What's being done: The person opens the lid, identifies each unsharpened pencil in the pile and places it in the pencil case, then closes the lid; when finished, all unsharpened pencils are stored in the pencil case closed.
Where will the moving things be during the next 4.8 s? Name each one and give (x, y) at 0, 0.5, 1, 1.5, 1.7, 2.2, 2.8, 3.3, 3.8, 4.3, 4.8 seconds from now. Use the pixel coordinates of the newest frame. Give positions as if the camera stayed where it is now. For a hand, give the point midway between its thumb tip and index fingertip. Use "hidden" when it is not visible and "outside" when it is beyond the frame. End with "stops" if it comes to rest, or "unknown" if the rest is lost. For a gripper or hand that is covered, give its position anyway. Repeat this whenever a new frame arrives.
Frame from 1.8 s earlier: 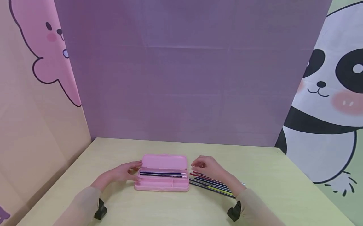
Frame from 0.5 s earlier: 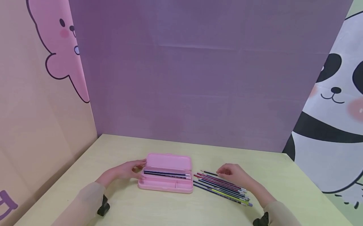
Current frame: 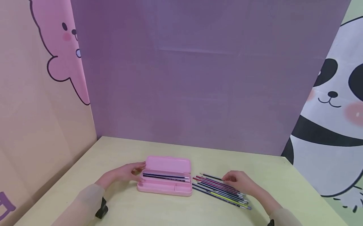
red pencil: (220, 184) (220, 184) (220, 184) (220, 184) (220, 183) (220, 182) (217, 179) (212, 177) (203, 174) (190, 173) (178, 173)
right hand: (228, 179) (232, 183) (236, 185) (236, 186) (235, 186) (236, 184) (233, 180) (227, 177) (219, 175) (207, 174) (197, 174)

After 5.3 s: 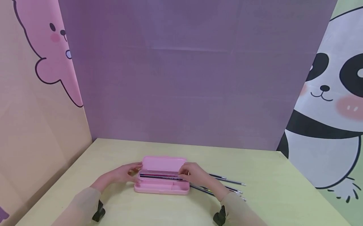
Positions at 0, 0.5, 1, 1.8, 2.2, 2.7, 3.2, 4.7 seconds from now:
right hand: (186, 174) (182, 175) (181, 177) (181, 174) (184, 172) (196, 170) (211, 173) (231, 184)

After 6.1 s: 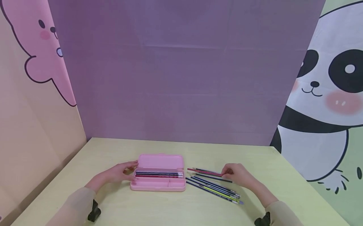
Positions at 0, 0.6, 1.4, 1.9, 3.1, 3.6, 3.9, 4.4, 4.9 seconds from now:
red pencil: (211, 173) (205, 169) (190, 169) (176, 171) (158, 176) stops
right hand: (227, 174) (221, 169) (207, 167) (196, 168) (179, 173) (178, 174) (178, 174) (179, 172) (184, 170)

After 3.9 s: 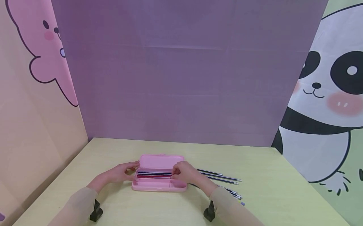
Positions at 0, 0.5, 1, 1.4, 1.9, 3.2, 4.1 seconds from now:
right hand: (180, 174) (181, 172) (186, 171) (192, 170) (200, 171) (217, 174) (224, 183)

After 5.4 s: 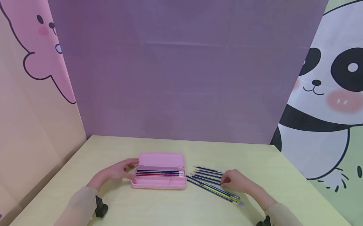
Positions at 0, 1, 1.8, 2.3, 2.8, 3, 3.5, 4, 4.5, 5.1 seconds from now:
dark blue pencil: (214, 181) (202, 171) (186, 167) (178, 167) (169, 167) (165, 168) (161, 171) stops
right hand: (227, 183) (214, 171) (200, 166) (193, 167) (185, 167) (183, 168) (178, 169) (176, 171) (178, 170) (177, 174)

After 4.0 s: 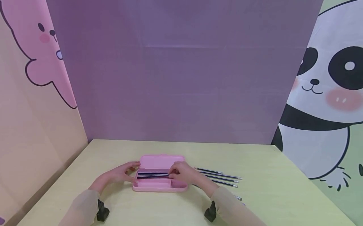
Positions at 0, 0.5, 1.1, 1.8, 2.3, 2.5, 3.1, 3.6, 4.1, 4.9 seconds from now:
right hand: (177, 173) (178, 172) (178, 176) (179, 174) (182, 171) (184, 169) (193, 165) (201, 169) (209, 172) (217, 184)

